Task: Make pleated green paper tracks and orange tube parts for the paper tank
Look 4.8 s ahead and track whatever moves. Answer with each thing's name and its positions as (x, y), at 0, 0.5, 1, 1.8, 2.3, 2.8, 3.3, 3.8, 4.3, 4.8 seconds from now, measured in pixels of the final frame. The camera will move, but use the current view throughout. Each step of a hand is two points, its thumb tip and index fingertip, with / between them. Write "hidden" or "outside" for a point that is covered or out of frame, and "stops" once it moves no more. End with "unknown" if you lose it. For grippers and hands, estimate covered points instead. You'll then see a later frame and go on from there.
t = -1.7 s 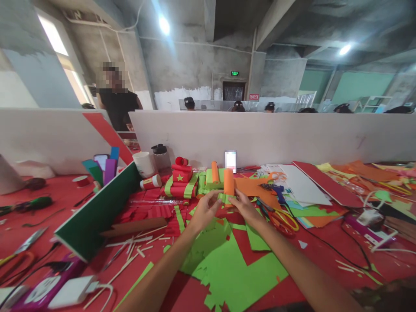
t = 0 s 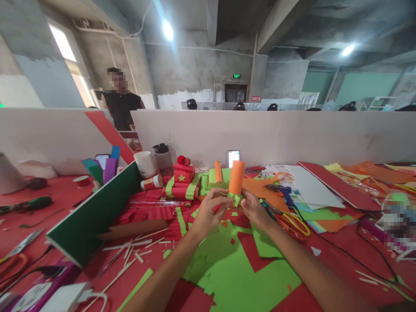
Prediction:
orange paper tube: (236, 179) (234, 181) (232, 183) (230, 183) (231, 182) (234, 182) (235, 183) (233, 199) (229, 216) (229, 216)
narrow green paper strip: (234, 200) (232, 199) (231, 201) (230, 201) (230, 201) (231, 201) (231, 199) (225, 211) (219, 217) (218, 216)
left hand: (229, 204)/(235, 202) (230, 205)/(229, 194) (230, 207)/(228, 195) (229, 206)/(228, 196) (230, 205)/(228, 197) (231, 209)/(231, 197) (227, 200)/(228, 196) (224, 207)/(220, 211) (219, 212)/(216, 214) (219, 212)/(216, 214)
right hand: (239, 200)/(230, 188) (235, 200)/(229, 192) (234, 201)/(229, 194) (234, 199)/(228, 192) (234, 199)/(228, 192) (231, 203)/(231, 189) (232, 200)/(231, 190) (233, 208)/(233, 191) (261, 209)/(261, 204) (289, 229)/(279, 213)

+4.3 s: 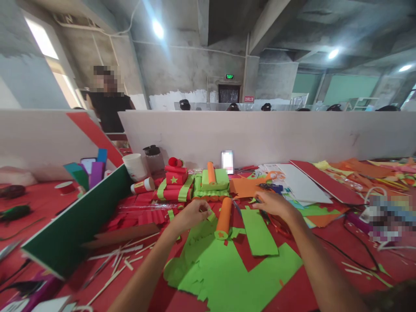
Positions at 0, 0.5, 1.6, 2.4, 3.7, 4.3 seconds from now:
narrow green paper strip: (213, 218) (211, 217) (207, 210) (207, 210) (211, 212) (212, 209)
yellow and red handled scissors: (280, 223) (281, 219) (264, 194) (217, 197) (219, 197) (219, 194)
left hand: (212, 213)/(209, 215) (212, 213)/(210, 215) (209, 203)/(206, 207) (210, 201)/(208, 205) (206, 203)/(215, 203) (216, 202)/(216, 200)
right hand: (254, 209)/(254, 203) (281, 226)/(272, 211) (281, 209)/(267, 194) (237, 209)/(225, 201) (238, 211)/(228, 203) (234, 203)/(228, 204)

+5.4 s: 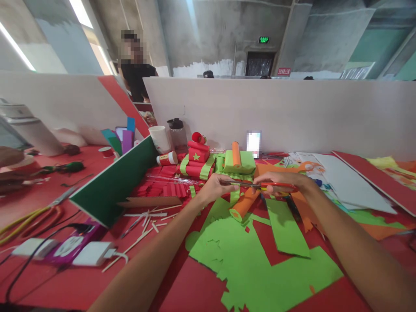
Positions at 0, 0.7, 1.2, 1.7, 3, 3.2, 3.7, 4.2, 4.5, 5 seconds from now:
orange paper tube: (245, 204) (245, 204) (245, 204) (240, 198) (239, 199) (237, 200) (235, 201) (236, 202) (236, 202) (234, 209)
narrow green paper strip: (235, 195) (235, 195) (232, 193) (224, 190) (226, 192) (226, 197) (231, 202) (232, 203) (233, 201) (232, 205)
yellow and red handled scissors: (259, 185) (259, 186) (274, 179) hidden (318, 211) stops
left hand: (241, 188)/(238, 190) (241, 190)/(240, 191) (238, 187)/(234, 189) (228, 186)/(226, 182) (228, 185)/(228, 186) (228, 188)/(230, 191) (228, 194)/(229, 199) (232, 191)/(232, 193) (233, 192)/(231, 190) (234, 196)/(233, 199)
right hand: (263, 194)/(255, 193) (261, 195)/(255, 195) (277, 187)/(267, 187) unknown

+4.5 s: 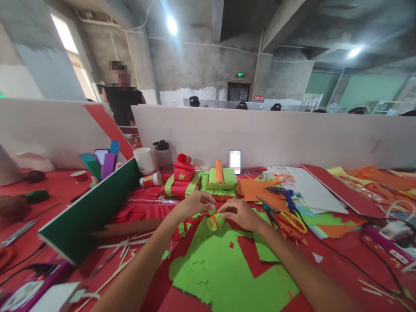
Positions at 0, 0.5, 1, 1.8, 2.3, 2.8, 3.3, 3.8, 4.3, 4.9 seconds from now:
orange paper tube: (218, 217) (217, 224) (218, 225) (225, 219) (225, 220) (223, 217) (222, 218) (220, 218) (221, 220) (227, 221)
narrow green paper strip: (218, 218) (217, 221) (219, 225) (216, 227) (217, 230) (220, 224) (220, 223) (219, 225) (219, 226) (227, 227)
left hand: (217, 208)/(216, 207) (218, 212)/(217, 216) (218, 219)/(220, 218) (218, 225)/(220, 221) (219, 227)/(221, 223) (221, 221)/(219, 219) (224, 218)/(221, 216) (223, 222)/(220, 218) (224, 221)/(221, 218) (226, 225)/(224, 222)
right hand: (221, 216)/(218, 214) (220, 218)/(219, 217) (221, 218)/(224, 215) (239, 233)/(229, 228) (230, 234)/(227, 232) (228, 221)/(227, 217) (225, 218)/(223, 215) (222, 220)/(222, 216) (222, 221)/(224, 216) (226, 221)/(229, 215)

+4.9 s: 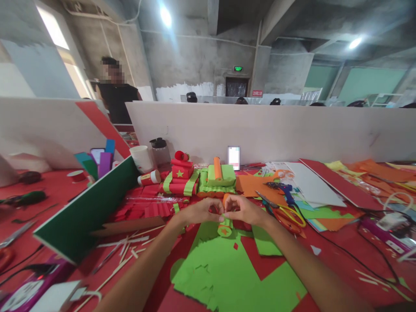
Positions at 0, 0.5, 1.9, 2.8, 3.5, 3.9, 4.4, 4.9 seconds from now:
orange paper tube: (226, 217) (227, 215) (225, 210) (226, 210) (225, 212) (226, 212) (230, 211) (236, 203)
narrow green paper strip: (226, 223) (227, 215) (225, 211) (225, 212) (225, 213) stops
left hand: (225, 221)/(223, 218) (230, 220)/(234, 204) (226, 211)/(224, 207) (227, 208)/(226, 205) (225, 205)/(225, 205) (225, 202)/(227, 205) (228, 212)/(226, 207) (229, 212)/(226, 208)
right hand: (225, 217)/(228, 211) (228, 209)/(230, 207) (227, 206)/(226, 203) (227, 207)/(228, 205) (227, 208)/(227, 207) (228, 209)/(228, 206) (230, 206)/(231, 204) (284, 193)/(295, 198)

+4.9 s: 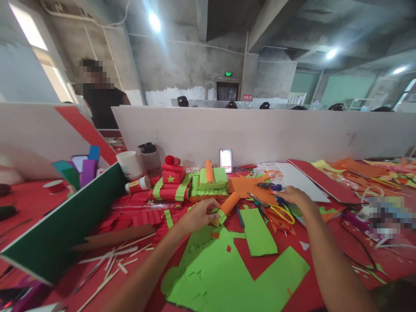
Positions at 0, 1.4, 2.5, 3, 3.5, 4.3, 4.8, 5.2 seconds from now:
orange paper tube: (228, 205) (231, 213) stops
blue hot glue gun: (276, 188) (241, 200) (238, 201) (240, 199) (240, 202) (238, 203) (237, 203) (244, 198)
right hand: (274, 193)/(285, 197) (244, 207)/(241, 205) (237, 207)/(242, 208) (240, 204)/(247, 206) (239, 210)/(243, 208) (236, 210)/(241, 208) (237, 210)/(242, 208) (243, 205)/(246, 205)

